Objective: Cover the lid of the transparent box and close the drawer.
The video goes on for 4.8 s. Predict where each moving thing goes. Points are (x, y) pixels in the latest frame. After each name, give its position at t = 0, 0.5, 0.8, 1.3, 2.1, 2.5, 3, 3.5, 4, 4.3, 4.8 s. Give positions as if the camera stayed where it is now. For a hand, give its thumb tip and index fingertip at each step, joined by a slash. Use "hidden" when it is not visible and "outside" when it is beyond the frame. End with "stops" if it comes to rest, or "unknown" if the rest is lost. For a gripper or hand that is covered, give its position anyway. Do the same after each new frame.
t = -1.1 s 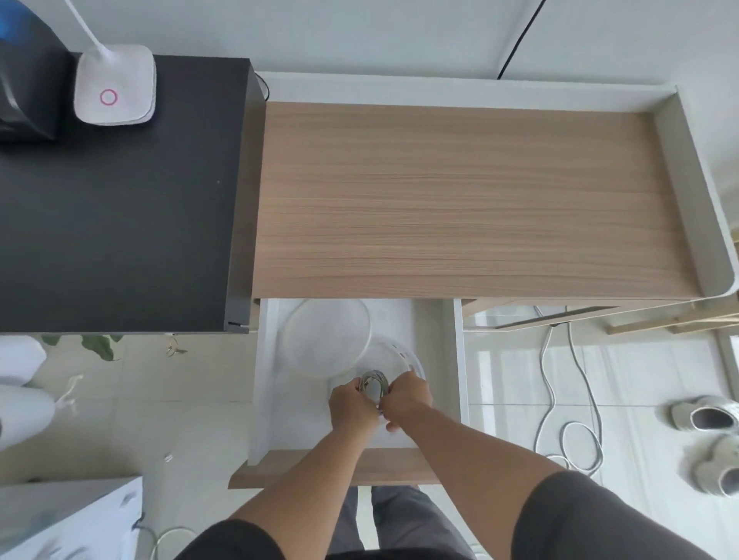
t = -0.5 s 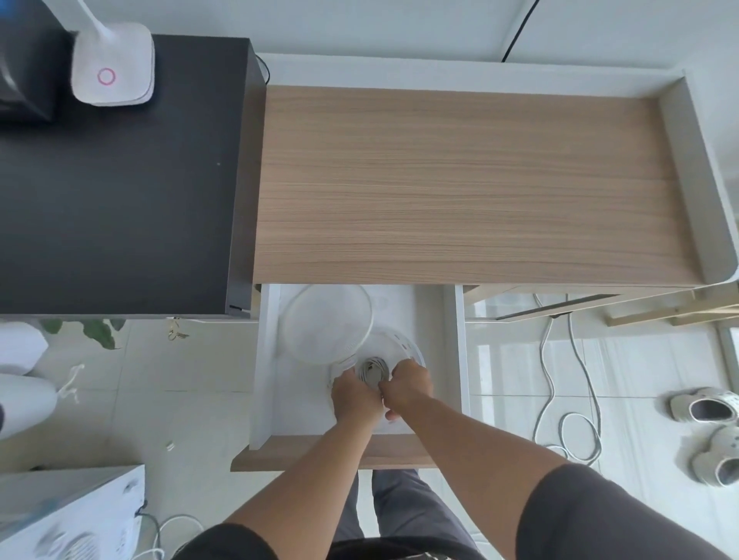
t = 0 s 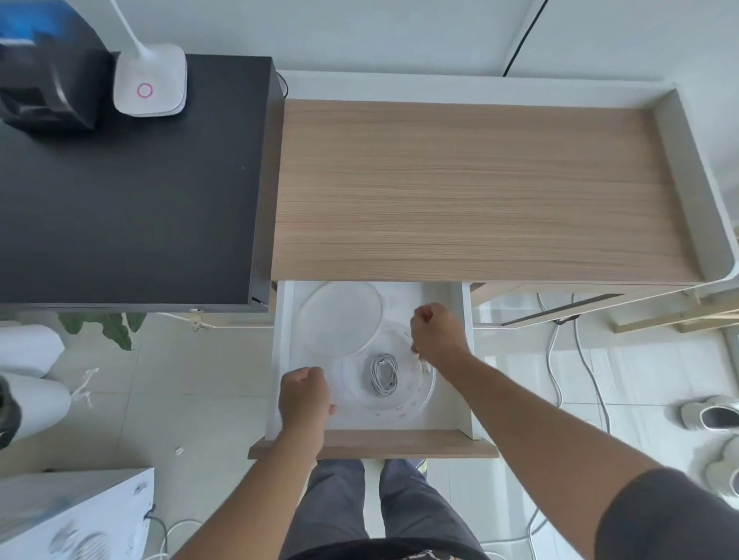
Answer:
round translucent lid: (341, 319) (343, 316) (358, 328) (393, 371) (386, 348) stops
round transparent box: (385, 375) (385, 375) (385, 375) (385, 375) (385, 375) (385, 375) (389, 349) stops
left hand: (314, 375)/(322, 376) (316, 348)/(306, 343) (319, 357)/(312, 349) (337, 381)/(338, 370) (330, 355)/(334, 352) (347, 338)/(331, 325) (376, 336)/(356, 294) (384, 336)/(355, 297) (382, 340)/(354, 300) (382, 340)/(353, 299) (383, 343)/(360, 312)
right hand: (422, 320)/(414, 320) (375, 299)/(385, 297) (389, 318)/(402, 310) (425, 376)/(439, 372) (419, 354)/(434, 350) (428, 354)/(435, 348) (435, 356)/(435, 344) (444, 355)/(434, 341) (445, 354)/(440, 341) (430, 362)/(432, 369) (427, 363)/(432, 378)

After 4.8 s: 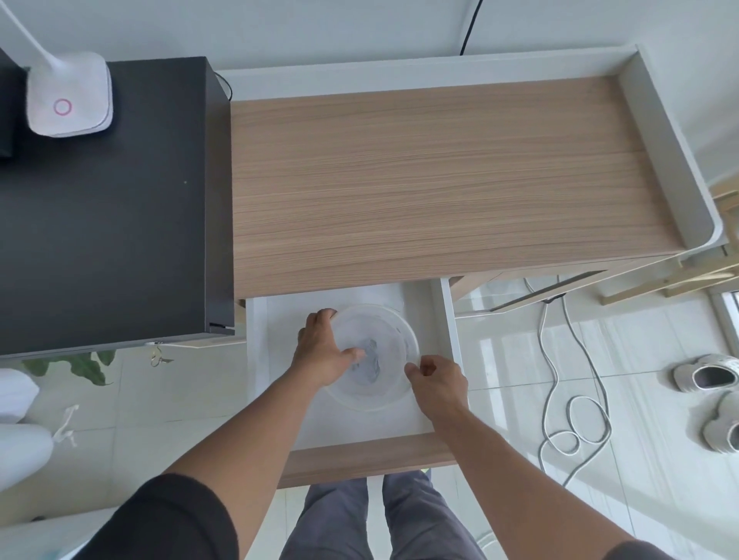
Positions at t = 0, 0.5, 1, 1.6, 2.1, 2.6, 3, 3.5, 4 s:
white drawer with wooden front: (354, 380) (354, 380) (354, 380) (354, 380) (354, 380) (354, 380) (357, 371) (349, 311) (353, 299)
left hand: (363, 351)/(337, 321) (324, 362)/(294, 354) (316, 378)/(324, 389) (365, 423)/(362, 373) (348, 419)/(359, 376) (273, 467)/(254, 435) (255, 467)/(268, 462) (279, 360)/(281, 350) (296, 323)/(285, 306)
right hand: (412, 367)/(418, 382) (396, 317)/(398, 294) (391, 320)/(388, 303) (388, 321)/(385, 308) (391, 320)/(388, 308) (489, 369)/(491, 360) (480, 425)/(466, 443) (448, 318)/(439, 326) (434, 278)/(426, 282)

